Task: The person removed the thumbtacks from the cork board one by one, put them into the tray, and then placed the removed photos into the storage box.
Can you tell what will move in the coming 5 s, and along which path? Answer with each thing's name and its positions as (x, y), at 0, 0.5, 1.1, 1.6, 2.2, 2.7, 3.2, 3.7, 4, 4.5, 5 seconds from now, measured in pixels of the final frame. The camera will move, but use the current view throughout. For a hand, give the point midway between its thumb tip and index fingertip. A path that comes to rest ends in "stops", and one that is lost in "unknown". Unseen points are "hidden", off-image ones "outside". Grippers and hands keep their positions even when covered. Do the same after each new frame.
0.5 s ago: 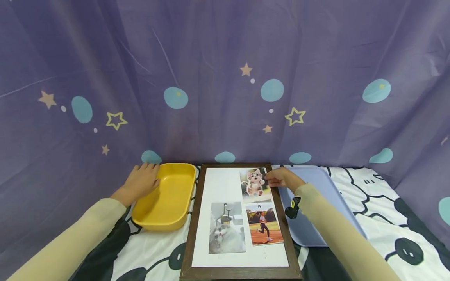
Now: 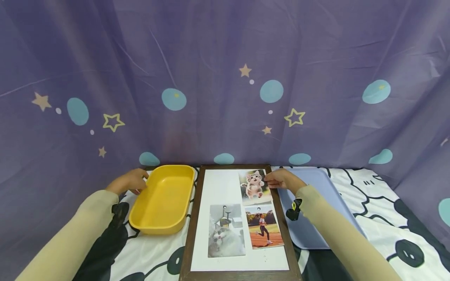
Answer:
pink kitten photo: (255, 187) (254, 187) (255, 186) (254, 184) (238, 170) (218, 170) (196, 174) (184, 180) (185, 183) (185, 185) (183, 188)
right hand: (259, 180) (258, 179) (259, 178) (258, 175) (244, 166) (225, 162) (204, 162) (189, 168) (189, 173) (189, 175) (189, 177)

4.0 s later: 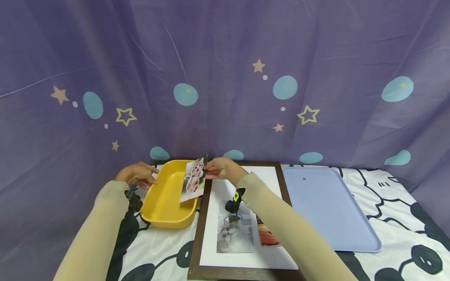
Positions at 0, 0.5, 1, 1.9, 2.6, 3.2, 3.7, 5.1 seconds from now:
pink kitten photo: (194, 179) (194, 181) (193, 183) (187, 185) (183, 187) (183, 187) (180, 188) (177, 188)
right hand: (198, 168) (199, 171) (198, 173) (192, 175) (189, 176) (190, 174) (188, 175) (187, 176)

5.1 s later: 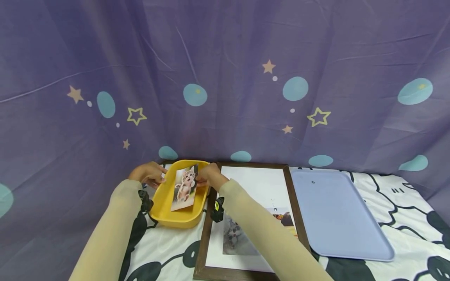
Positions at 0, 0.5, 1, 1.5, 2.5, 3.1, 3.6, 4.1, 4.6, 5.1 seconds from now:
pink kitten photo: (185, 187) (185, 186) (184, 189) (182, 191) (180, 193) (181, 195) stops
left hand: (161, 178) (161, 178) (161, 178) (161, 178) (161, 178) (160, 178) (160, 178) (161, 179) (160, 178) (192, 162)
right hand: (194, 176) (195, 175) (196, 174) (194, 177) (193, 175) (191, 176) (191, 175) (194, 175) (201, 176) (217, 182)

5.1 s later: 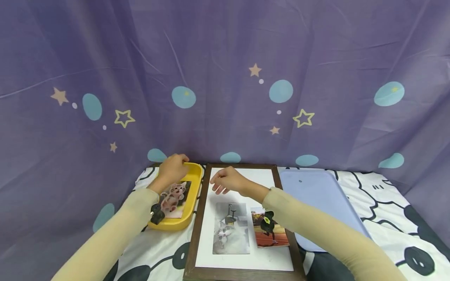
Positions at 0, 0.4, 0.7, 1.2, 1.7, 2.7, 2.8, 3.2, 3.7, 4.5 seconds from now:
left hand: (182, 163) (208, 174) (216, 184) (222, 206) (223, 229) (222, 230) (223, 230) (225, 229) stops
right hand: (207, 183) (216, 186) (222, 191) (224, 201) (223, 206) stops

